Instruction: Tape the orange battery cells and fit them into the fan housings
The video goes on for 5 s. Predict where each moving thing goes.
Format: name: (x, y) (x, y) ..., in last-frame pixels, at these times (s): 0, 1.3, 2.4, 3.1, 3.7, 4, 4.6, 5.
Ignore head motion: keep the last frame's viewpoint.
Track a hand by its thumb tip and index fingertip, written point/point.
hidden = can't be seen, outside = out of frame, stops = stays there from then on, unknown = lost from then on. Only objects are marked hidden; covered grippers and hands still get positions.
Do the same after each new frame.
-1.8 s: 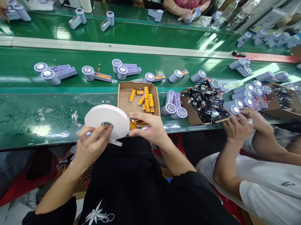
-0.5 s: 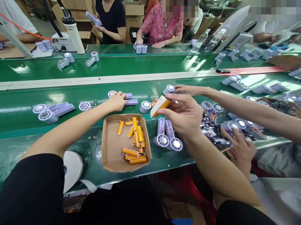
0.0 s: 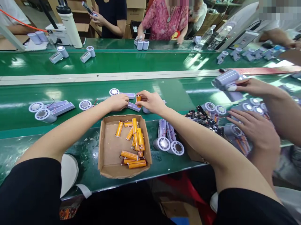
white foam tape roll: (67, 174) (67, 174) (44, 155) (83, 159) (91, 159) (94, 160) (70, 164) (80, 166)
orange battery cell: (139, 100) (166, 109) stops
orange battery cell: hidden hidden (124, 159) (133, 185) (122, 202) (115, 194) (182, 150) (176, 182)
lavender fan housing: (131, 106) (165, 106) stops
lavender fan housing: (121, 94) (121, 94) (121, 94) (121, 94) (121, 94) (121, 94) (121, 94) (151, 93)
left hand: (127, 109)/(125, 111) (88, 163)/(88, 153) (57, 185)/(39, 173) (82, 184)/(83, 173) (84, 185)/(91, 172) (82, 188)/(95, 176) (77, 192)/(77, 174) (143, 107)/(149, 97)
right hand: (136, 105)/(135, 97) (140, 119)/(139, 114) (127, 152)/(126, 148) (141, 169)/(141, 155) (121, 189)/(122, 165) (115, 184)/(114, 165) (179, 151)/(182, 132) (173, 182)/(175, 167)

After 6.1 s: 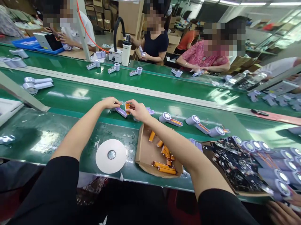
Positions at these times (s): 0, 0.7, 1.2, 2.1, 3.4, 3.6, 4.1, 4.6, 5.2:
white foam tape roll: (111, 156) (111, 156) (111, 156) (106, 150) (127, 149) (125, 162) (135, 159) (103, 146) (100, 145)
orange battery cell: (128, 108) (123, 109) (131, 111) (147, 115) stops
orange battery cell: hidden hidden hidden hidden (157, 160) (163, 161) (185, 165) (217, 165) (263, 211)
lavender fan housing: (120, 111) (121, 110) (124, 111) (143, 111) stops
lavender fan housing: (149, 112) (149, 112) (149, 112) (149, 112) (149, 112) (149, 112) (149, 112) (149, 112) (179, 119)
left hand: (119, 107)/(120, 107) (125, 106)/(123, 107) (126, 106)/(127, 107) (107, 166)/(110, 158) (121, 163)/(131, 152) (133, 180)/(128, 162) (134, 174)/(136, 163) (103, 160)/(103, 148) (167, 124)/(168, 117)
right hand: (126, 110)/(124, 103) (123, 114)/(123, 112) (126, 116)/(127, 114) (116, 215)/(118, 220) (144, 169)/(142, 153) (162, 161)/(160, 147) (171, 167)/(176, 155) (208, 164)/(217, 158) (245, 205)/(257, 202)

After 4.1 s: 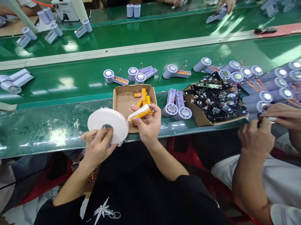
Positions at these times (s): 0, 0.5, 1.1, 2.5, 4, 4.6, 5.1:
white foam tape roll: (108, 126) (79, 125) (66, 124) (66, 124) (76, 128) (85, 127) (99, 130)
orange battery cell: (141, 114) (169, 106) (208, 133) (108, 81) (131, 78) stops
orange battery cell: hidden hidden hidden hidden hidden (135, 121) (125, 129)
lavender fan housing: (145, 76) (145, 76) (148, 78) (111, 88) (135, 75) stops
left hand: (114, 138)/(112, 129) (85, 136)/(82, 127) (144, 83)/(145, 76) (102, 83)/(104, 83) (78, 142)/(76, 133) (88, 140)/(85, 130) (97, 141)/(104, 133)
right hand: (129, 120)/(143, 109) (170, 106)/(183, 98) (206, 131)/(220, 125) (105, 85)/(106, 80) (91, 167)/(100, 169) (126, 118)/(125, 117) (121, 121)/(117, 117)

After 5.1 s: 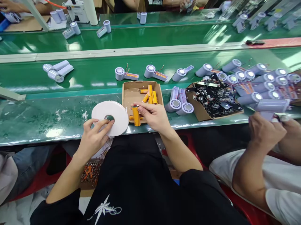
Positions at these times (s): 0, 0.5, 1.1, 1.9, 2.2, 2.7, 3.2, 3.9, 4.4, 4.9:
white foam tape roll: (110, 118) (111, 113) (93, 121) (89, 122) (87, 123) (87, 123) (87, 123) (87, 123) (83, 125) (70, 115)
orange battery cell: (136, 116) (139, 107) (190, 115) (184, 131) (174, 130) (152, 128) (119, 73) (122, 77) (146, 74) (146, 74)
lavender fan housing: (182, 73) (182, 73) (182, 73) (181, 51) (117, 68) (113, 75) (114, 78) (119, 77) (139, 72) (139, 72)
left hand: (106, 130)/(115, 121) (113, 127)/(119, 116) (97, 114)/(98, 107) (161, 68)/(166, 61) (105, 80)/(110, 76) (111, 84)/(111, 82) (113, 75)/(114, 77) (118, 75)/(120, 70) (86, 141)/(86, 130) (98, 140)/(94, 126)
right hand: (134, 108)/(129, 105) (134, 111)/(134, 97) (194, 113)/(196, 106) (187, 130)/(186, 124) (178, 130)/(176, 122) (153, 130)/(154, 120) (119, 75)/(116, 70) (123, 81)/(119, 79) (134, 137)/(131, 131) (118, 138)/(117, 134)

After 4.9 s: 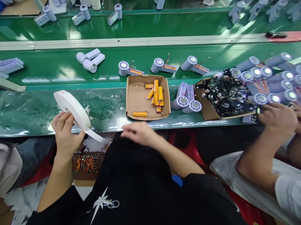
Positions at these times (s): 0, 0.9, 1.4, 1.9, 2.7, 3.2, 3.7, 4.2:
white foam tape roll: (72, 110) (115, 124) (115, 117) (118, 113) (95, 115) stops
orange battery cell: (140, 114) (131, 110) (139, 113) (151, 105) (160, 99) (159, 80) (128, 71) (130, 68)
lavender fan housing: (94, 63) (94, 63) (94, 63) (94, 63) (111, 60) (123, 74) (125, 74) (127, 69)
left hand: (101, 136)/(97, 121) (115, 137)/(117, 126) (108, 128)/(122, 124) (125, 130)/(124, 119) (114, 61)/(112, 60) (120, 74)/(120, 76) (123, 65)/(124, 69) (125, 60)/(125, 61)
right hand: (121, 134)/(120, 130) (136, 121)/(134, 118) (135, 121)/(132, 111) (144, 106)/(145, 98) (156, 104)/(165, 96) (153, 85)/(161, 72) (130, 75)/(125, 71) (131, 65)/(129, 65)

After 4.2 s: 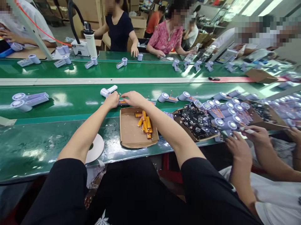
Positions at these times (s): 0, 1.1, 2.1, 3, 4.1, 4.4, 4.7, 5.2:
white foam tape roll: (95, 148) (98, 145) (109, 144) (93, 153) stops
orange battery cell: (123, 102) (147, 102) stops
orange battery cell: hidden (135, 144) (138, 145) (151, 130) (135, 109) (116, 101) (117, 104) (118, 102)
lavender fan housing: (120, 102) (142, 102) stops
lavender fan housing: (109, 91) (109, 91) (109, 91) (109, 91) (110, 105) (113, 106) (115, 107) (115, 103)
left hand: (119, 96)/(119, 95) (99, 163)/(98, 149) (107, 160)/(112, 151) (103, 128)/(101, 121) (111, 103)/(109, 104) (114, 103)/(112, 100) (115, 102)/(114, 100) (116, 98)/(115, 97)
right hand: (125, 100)/(123, 100) (132, 147)/(126, 135) (132, 156)/(128, 139) (149, 132)/(152, 126) (132, 111)/(133, 104) (115, 103)/(113, 99) (117, 107)/(115, 103) (119, 105)/(116, 103)

